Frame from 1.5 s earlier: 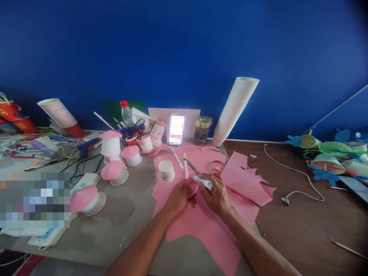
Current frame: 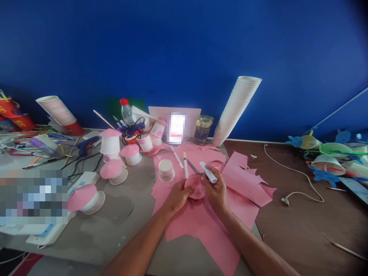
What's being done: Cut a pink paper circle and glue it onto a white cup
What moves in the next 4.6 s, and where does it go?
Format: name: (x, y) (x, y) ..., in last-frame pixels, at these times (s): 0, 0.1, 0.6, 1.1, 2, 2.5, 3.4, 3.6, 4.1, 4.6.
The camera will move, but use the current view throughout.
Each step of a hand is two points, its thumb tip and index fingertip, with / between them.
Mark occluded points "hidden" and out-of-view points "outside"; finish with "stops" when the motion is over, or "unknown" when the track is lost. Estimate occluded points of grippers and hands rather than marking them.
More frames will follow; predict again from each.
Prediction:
white glue tube: (209, 173) (209, 173) (208, 182) (203, 190) (199, 189) (213, 178) (198, 190) (201, 186) (208, 168) (205, 172)
pink paper circle: (195, 187) (196, 187) (192, 185) (188, 184) (190, 181) (192, 184) stops
right hand: (203, 176)/(204, 167) (204, 176)/(206, 167) (204, 186)/(203, 176) (201, 191)/(197, 184) (197, 189)/(192, 185) (208, 178)/(205, 174) (195, 188)/(191, 185) (197, 183)/(193, 181) (204, 175)/(205, 163) (202, 177)/(201, 167)

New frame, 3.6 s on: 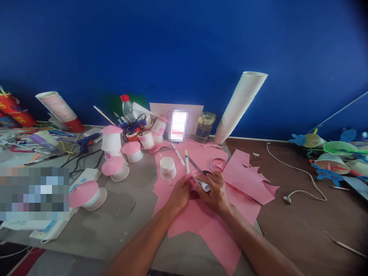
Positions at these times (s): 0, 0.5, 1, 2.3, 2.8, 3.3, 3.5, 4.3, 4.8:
white glue tube: (203, 184) (210, 165) (207, 170) (220, 173) (203, 178) (200, 186) (217, 169) (220, 166) (225, 164)
pink paper circle: (193, 180) (195, 183) (194, 181) (190, 180) (192, 179) (194, 178) (194, 181) (202, 176) (206, 171)
right hand: (199, 181)/(195, 178) (206, 173)/(208, 161) (204, 175)/(203, 165) (214, 175)/(213, 168) (202, 177)/(198, 172) (199, 185)/(193, 180) (212, 172)/(211, 165) (214, 170)/(215, 161) (219, 168)/(221, 160)

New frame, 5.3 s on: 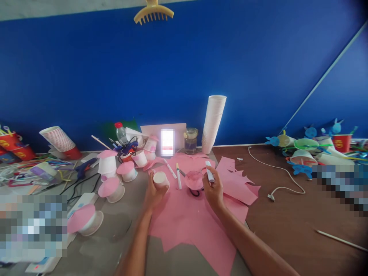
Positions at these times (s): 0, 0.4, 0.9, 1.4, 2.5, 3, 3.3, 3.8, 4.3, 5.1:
white glue tube: (209, 172) (213, 171) (204, 179) (193, 194) (186, 186) (198, 176) (193, 181) (188, 184) (194, 180) (189, 184)
pink paper circle: (194, 180) (198, 178) (192, 185) (184, 191) (184, 194) (190, 196) (188, 196) stops
short white paper cup: (161, 182) (171, 185) (190, 196) (186, 198) hidden hidden hidden hidden hidden hidden
left hand: (167, 184)/(155, 171) (176, 190)/(168, 176) (196, 207)/(192, 187) (193, 201)/(184, 178) (194, 202)/(194, 192) (196, 208)/(194, 189) stops
right hand: (205, 176)/(206, 168) (208, 175)/(209, 167) (201, 185)/(198, 177) (192, 204)/(186, 197) (186, 197)/(180, 185) (193, 187)/(194, 173) (191, 192)/(191, 176) (185, 198)/(184, 180) (192, 193)/(192, 175) (187, 199)/(185, 181)

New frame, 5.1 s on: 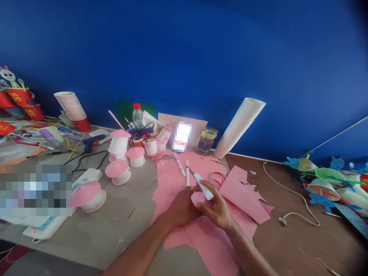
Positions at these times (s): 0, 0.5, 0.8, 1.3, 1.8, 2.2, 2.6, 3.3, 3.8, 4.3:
white glue tube: (204, 186) (203, 186) (207, 185) (203, 187) (214, 181) (211, 183) (217, 179) (213, 180) (220, 178) (208, 186)
left hand: (204, 210)/(205, 194) (206, 211)/(208, 200) (207, 212)/(205, 194) (203, 210)/(203, 194) (205, 214)/(205, 198) (207, 209)/(207, 195) (205, 206)/(203, 192) (199, 207)/(202, 191) (202, 205)/(200, 187) (202, 205)/(199, 188)
right hand: (199, 201)/(201, 182) (198, 199)/(199, 182) (200, 200)/(204, 180) (198, 199)/(198, 183) (209, 196)/(212, 177) (204, 198)/(209, 179) (213, 191)/(216, 174) (209, 186)/(211, 172) (220, 184)/(219, 171) (199, 200)/(204, 182)

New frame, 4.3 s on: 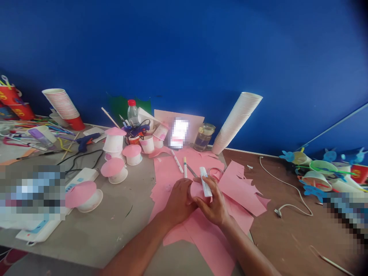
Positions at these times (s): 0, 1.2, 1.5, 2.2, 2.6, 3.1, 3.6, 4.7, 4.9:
white glue tube: (205, 182) (207, 181) (206, 181) (204, 181) (204, 180) (207, 177) (212, 175) (209, 175) (213, 174)
pink paper circle: (197, 191) (143, 158) (143, 160) (141, 163) stops
curved pink paper cutout: (155, 153) (155, 153) (155, 153) (155, 153) (159, 150) (178, 158) (197, 182) stops
left hand: (200, 201)/(197, 184) (149, 164)/(142, 163) unknown
right hand: (196, 196)/(201, 179) (197, 194)/(205, 176) (196, 194)/(204, 176) (196, 195)/(201, 176) (197, 194)/(201, 175) (200, 187)/(205, 171) (208, 178)/(210, 168) (203, 182)/(206, 168) (207, 179)/(211, 166)

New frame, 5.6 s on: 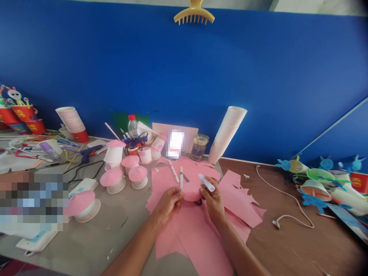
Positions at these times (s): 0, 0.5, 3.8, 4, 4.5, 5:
white glue tube: (207, 183) (187, 203) (199, 193) (194, 198) (197, 191) (190, 198)
curved pink paper cutout: (191, 192) (180, 193) (175, 188) (179, 189) stops
right hand: (201, 187)/(204, 177) (191, 205)/(181, 199) (196, 194)/(194, 188) (192, 199)/(190, 191) (196, 191)/(194, 186) (188, 196)/(185, 191)

